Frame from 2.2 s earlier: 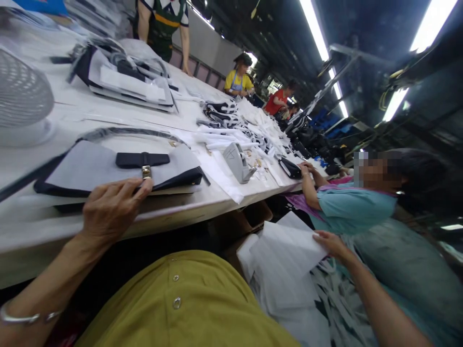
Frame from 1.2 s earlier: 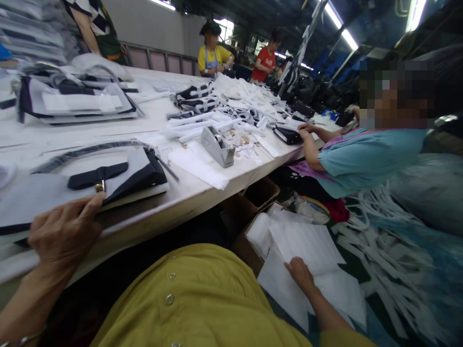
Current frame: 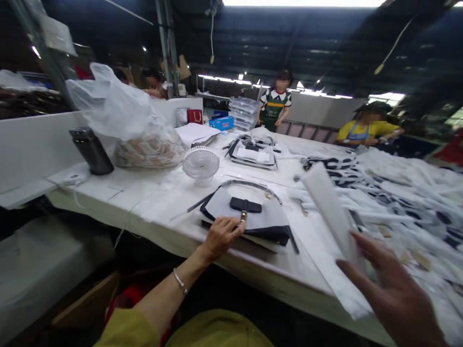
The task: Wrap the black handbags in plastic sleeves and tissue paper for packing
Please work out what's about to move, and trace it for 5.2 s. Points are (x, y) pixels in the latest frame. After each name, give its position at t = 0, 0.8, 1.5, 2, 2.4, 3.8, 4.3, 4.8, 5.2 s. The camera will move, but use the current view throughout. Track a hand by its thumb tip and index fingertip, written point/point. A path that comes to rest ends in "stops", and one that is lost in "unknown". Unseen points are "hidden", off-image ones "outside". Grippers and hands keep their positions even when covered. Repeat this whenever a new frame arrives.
black handbag with tissue-covered flap: (245, 214) (245, 214) (245, 214) (245, 214) (245, 214) (243, 200) (240, 193) (235, 189) (235, 188)
white foam sheet: hidden (241, 214) (238, 212) (247, 218) (247, 216) (228, 195) (219, 191) hidden hidden
left hand: (239, 228)/(246, 225) (240, 231)/(245, 225) (235, 230)/(242, 228) (236, 230)/(242, 229) (238, 228)/(248, 223) (228, 209)/(243, 195) (230, 202)/(233, 187) (227, 201)/(225, 190) (228, 198)/(224, 187)

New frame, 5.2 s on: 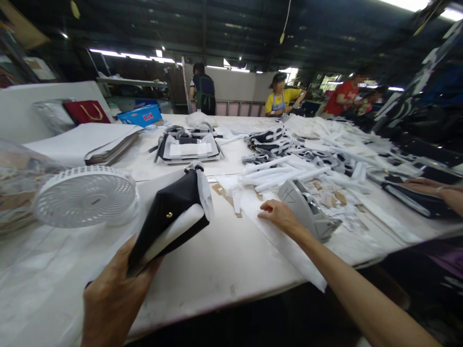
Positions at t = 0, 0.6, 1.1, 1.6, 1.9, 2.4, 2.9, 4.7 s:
black handbag with tissue-covered flap: (166, 220) (173, 216) (166, 206) (173, 209) (169, 206) (172, 207) (176, 210) (189, 236)
long translucent tissue strip: (265, 220) (275, 218) (227, 177) (229, 239) (220, 252) (212, 252) (224, 250) (211, 203)
left hand: (153, 248)/(141, 232) (156, 247)/(144, 228) (147, 243)/(133, 226) (152, 243)/(139, 223) (151, 243)/(135, 223) (152, 243)/(136, 222) (155, 245)/(140, 224) (180, 269)/(199, 247)
right hand: (260, 214)/(260, 210) (277, 202)/(276, 209) (240, 153)/(239, 145) (222, 220)/(222, 220) (226, 247)/(229, 234) (237, 260)/(234, 246) (216, 202)/(215, 198) (208, 204)/(211, 200)

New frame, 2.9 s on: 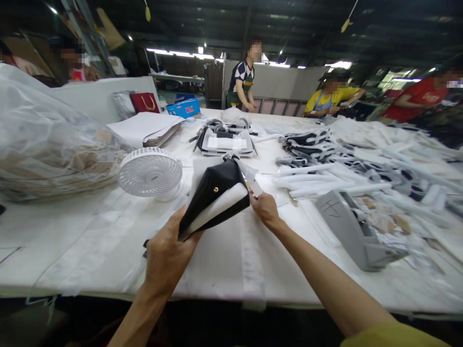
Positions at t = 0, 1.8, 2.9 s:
black handbag with tissue-covered flap: (214, 198) (223, 224) (223, 224)
long translucent tissue strip: (252, 246) (242, 198) (233, 204)
left hand: (199, 224)/(189, 204) (218, 252)/(236, 237) (226, 255)/(238, 242)
right hand: (248, 198)/(247, 194) (238, 198)/(242, 195) (242, 207)/(237, 201)

